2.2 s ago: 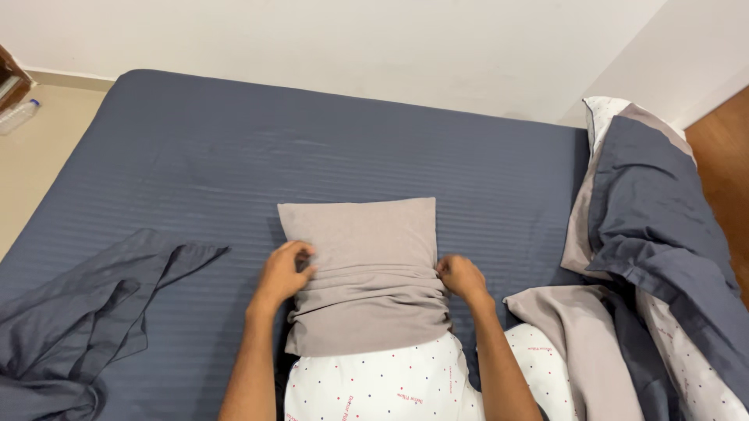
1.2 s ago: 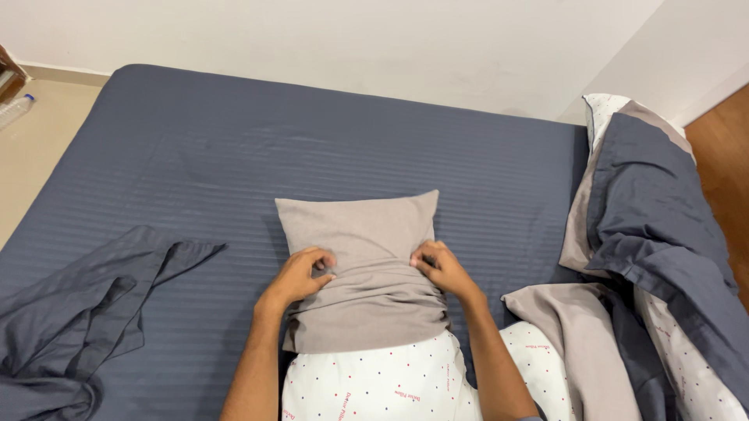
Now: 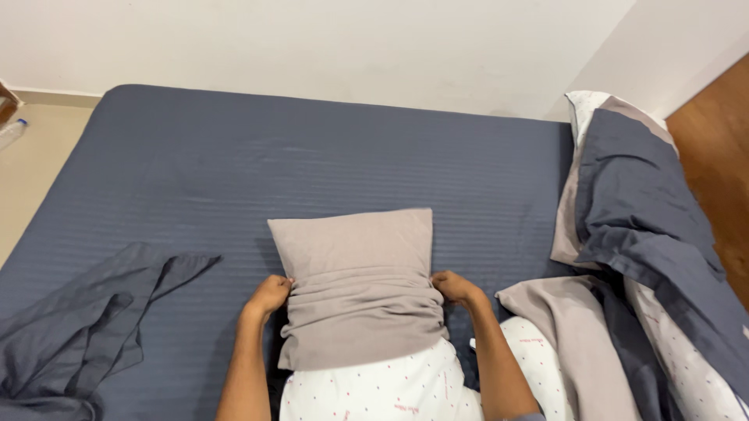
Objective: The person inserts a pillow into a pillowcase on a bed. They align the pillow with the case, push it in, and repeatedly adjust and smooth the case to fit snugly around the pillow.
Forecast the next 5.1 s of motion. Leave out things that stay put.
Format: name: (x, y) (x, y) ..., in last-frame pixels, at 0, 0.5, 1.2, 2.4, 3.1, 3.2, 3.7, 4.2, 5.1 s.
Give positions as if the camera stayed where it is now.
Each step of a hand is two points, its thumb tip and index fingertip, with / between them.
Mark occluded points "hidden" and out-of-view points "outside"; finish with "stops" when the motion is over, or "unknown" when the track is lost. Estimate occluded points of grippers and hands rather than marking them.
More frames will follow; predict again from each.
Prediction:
taupe pillowcase: (358, 287) (358, 278) (366, 262) (364, 267) (366, 257) (365, 259) (374, 248) (373, 262) (372, 261)
white polka-dot pillow: (374, 391) (380, 384) (377, 378) (378, 382) (377, 377) stops
left hand: (293, 280)/(292, 292) (305, 278)/(308, 266) (313, 266)/(299, 247) (308, 266)/(298, 270) (322, 264)/(302, 257) (322, 268)/(303, 261) (314, 260)/(302, 251) (333, 276)/(336, 256) (349, 280)/(339, 292)
right hand: (433, 286)/(429, 290) (437, 284)/(432, 278) (425, 266)/(426, 250) (429, 263)/(432, 261) (427, 259)/(428, 254) (427, 260)/(431, 253) (439, 252)/(452, 247) (420, 267)/(423, 252) (404, 274)/(405, 278)

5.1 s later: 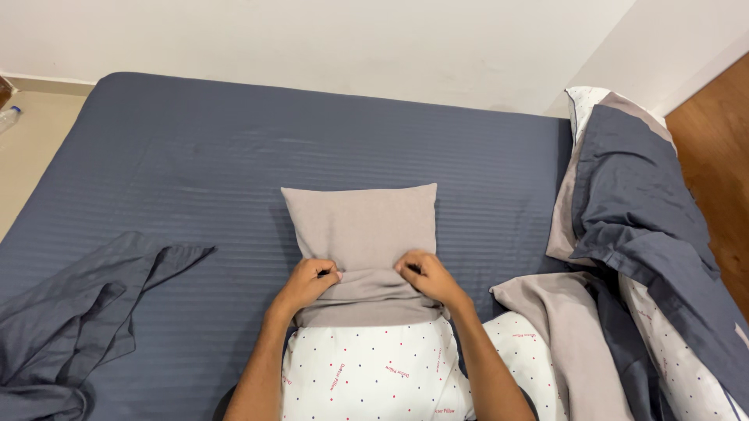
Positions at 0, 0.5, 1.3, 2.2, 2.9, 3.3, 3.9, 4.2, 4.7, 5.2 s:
left hand: (341, 274)/(331, 286) (333, 296)/(329, 292) (299, 287)/(297, 282) (310, 273)/(316, 270) (333, 275)/(328, 252) (338, 276)/(334, 279) (350, 274)/(349, 272) (335, 284)/(323, 285) (323, 280)/(313, 286) (319, 281)/(312, 279)
right hand: (397, 268)/(397, 272) (394, 273)/(403, 279) (429, 267)/(437, 278) (430, 260)/(432, 262) (418, 258)/(423, 243) (413, 263)/(418, 268) (390, 272)/(393, 269) (399, 271)/(407, 279) (424, 266)/(435, 275) (425, 266)/(435, 277)

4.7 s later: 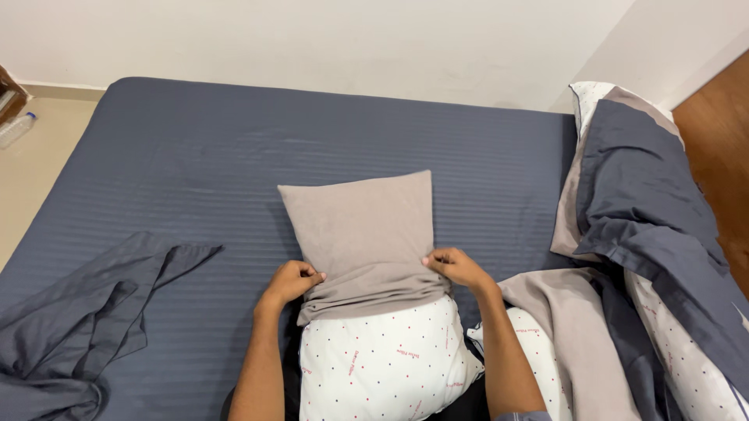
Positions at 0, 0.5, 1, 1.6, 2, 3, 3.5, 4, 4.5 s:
taupe pillowcase: (365, 243) (369, 250) (373, 235) (370, 237) (370, 242) (366, 251) (368, 248) (355, 220) (348, 218)
white polka-dot pillow: (384, 360) (379, 364) (378, 356) (379, 350) (379, 362) (377, 371) (377, 366) (374, 330) (378, 326)
left hand: (325, 277)/(315, 282) (321, 278)/(314, 277) (325, 264)/(324, 247) (327, 256)/(318, 245) (348, 281)/(341, 288) (320, 291)/(310, 298) (323, 292)/(314, 261) (309, 257)/(297, 262) (361, 287)/(356, 269)
right hand: (425, 262)/(436, 271) (426, 262)/(436, 273) (428, 250)/(431, 250) (429, 251)/(445, 247) (416, 277)/(420, 281) (438, 290)/(437, 290) (435, 282)/(437, 269) (407, 288)/(409, 261) (399, 277)/(402, 261)

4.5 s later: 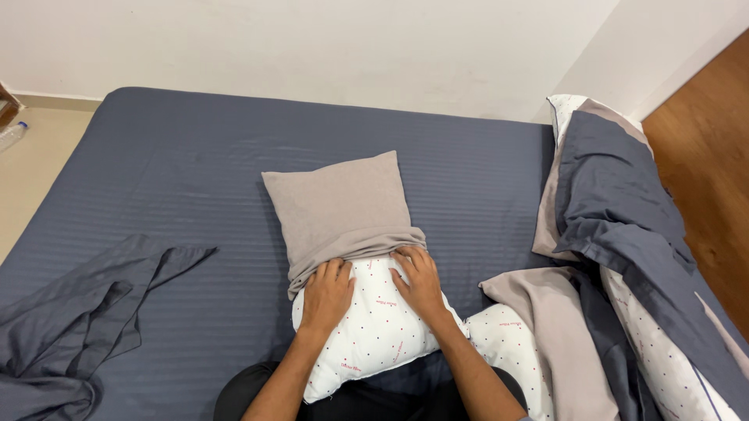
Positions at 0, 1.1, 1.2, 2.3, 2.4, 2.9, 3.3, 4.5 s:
taupe pillowcase: (343, 215) (348, 218) (349, 217) (361, 222) (366, 222) (360, 214) (356, 224) (358, 220)
left hand: (355, 281)/(350, 264) (308, 292)/(300, 273) (311, 288)/(307, 259) (309, 292)/(305, 281) (312, 293)/(310, 275) (306, 289)/(297, 265) (330, 303)/(341, 295) (331, 270)/(326, 259)
right hand: (392, 271)/(394, 256) (419, 269)/(422, 261) (412, 269)/(419, 253) (430, 281)/(432, 262) (433, 281)/(432, 256) (430, 266)/(426, 249) (417, 291)/(402, 281) (401, 270)/(400, 263)

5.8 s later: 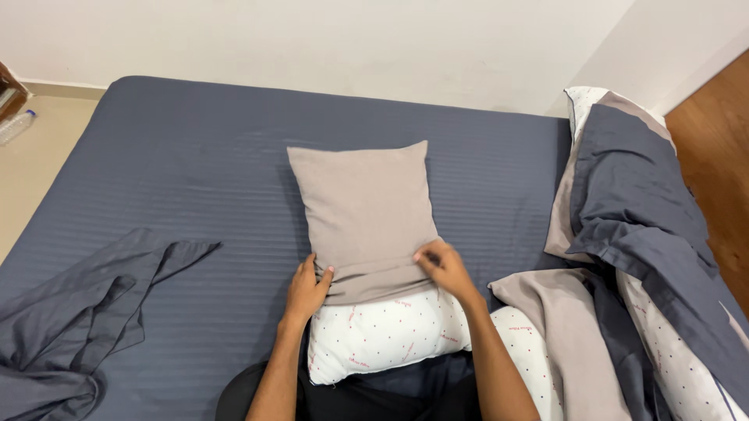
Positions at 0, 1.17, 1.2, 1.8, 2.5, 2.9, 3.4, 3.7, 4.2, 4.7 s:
taupe pillowcase: (366, 223) (380, 231) (381, 230) (367, 198) (364, 217) (364, 216) (362, 217) (364, 216) stops
white polka-dot pillow: (385, 333) (388, 340) (388, 339) (383, 315) (372, 321) (377, 314) (376, 314) (378, 315) (382, 312) (363, 297)
left hand: (331, 268)/(312, 253) (325, 261)/(318, 257) (324, 261)/(320, 254) (327, 256)/(308, 243) (412, 352)/(405, 286) (403, 335)/(391, 280) (404, 344)/(399, 279) (404, 339)/(401, 287) (388, 319)/(398, 284) (361, 286)/(359, 260)
right hand: (416, 258)/(419, 260) (439, 252)/(456, 245) (440, 252)/(456, 246) (438, 241)/(448, 227) (407, 281)/(403, 248) (443, 267)/(446, 241) (437, 269)/(439, 242) (443, 267)/(448, 249) (442, 263)/(448, 248) (427, 309)/(441, 271)

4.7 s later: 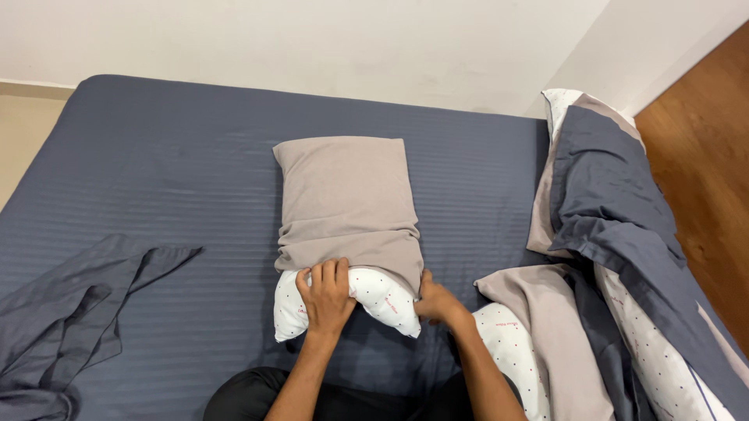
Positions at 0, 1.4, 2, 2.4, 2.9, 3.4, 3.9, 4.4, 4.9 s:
taupe pillowcase: (348, 210) (349, 216) (349, 222) (348, 219) (345, 224) (344, 231) (353, 233) (354, 235) (360, 231)
white polka-dot pillow: (350, 297) (325, 308) (311, 310) (316, 304) (335, 322) hidden hidden hidden hidden
left hand: (348, 286)/(345, 259) (308, 276)/(309, 258) (293, 257)/(282, 250) (283, 263)/(276, 247) (294, 353)/(290, 319) (330, 308)/(340, 273) (326, 307)/(335, 279) (307, 322)/(316, 313) (274, 314)/(272, 291)
right hand: (414, 307)/(427, 269) (359, 319)/(366, 272) (331, 332)/(327, 281) (336, 318)/(339, 270) (348, 302)/(351, 267) (376, 301)/(370, 289) (396, 344)/(393, 340) (392, 326)/(386, 311) (464, 313)/(462, 287)

